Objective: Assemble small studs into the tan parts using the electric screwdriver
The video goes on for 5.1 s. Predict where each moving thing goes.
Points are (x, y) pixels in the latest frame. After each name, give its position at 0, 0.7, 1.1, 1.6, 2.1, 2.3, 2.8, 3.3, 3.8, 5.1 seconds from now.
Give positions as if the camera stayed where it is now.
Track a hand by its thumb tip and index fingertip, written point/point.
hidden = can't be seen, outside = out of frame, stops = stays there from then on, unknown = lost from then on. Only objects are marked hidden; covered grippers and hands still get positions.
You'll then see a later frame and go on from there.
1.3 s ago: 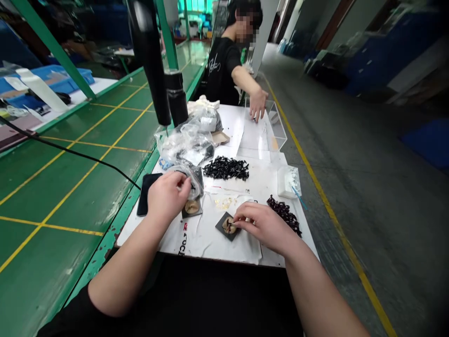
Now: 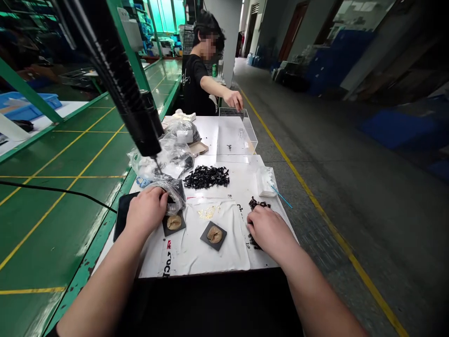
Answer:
thin blue applicator stick: (281, 196) (281, 196) (281, 196) (281, 196) (283, 193) (286, 196) (243, 227) (239, 228) (238, 230) (277, 188)
left hand: (166, 194)/(164, 200) (212, 240)/(213, 238) (215, 246)/(215, 245) (212, 240)/(215, 239) (210, 236)/(213, 235) (212, 237)/(211, 237) (215, 246)/(215, 245) (215, 246)/(214, 246) (215, 247)/(214, 246) (212, 242)/(211, 241)
right hand: (250, 224)/(250, 227) (220, 230)/(215, 233) (218, 233)/(215, 236) (300, 203)/(299, 192) (296, 198)/(298, 193) (308, 202)/(312, 200) (262, 221)/(265, 215) (256, 222)/(258, 217) (254, 225)/(255, 220) (288, 194)/(288, 188)

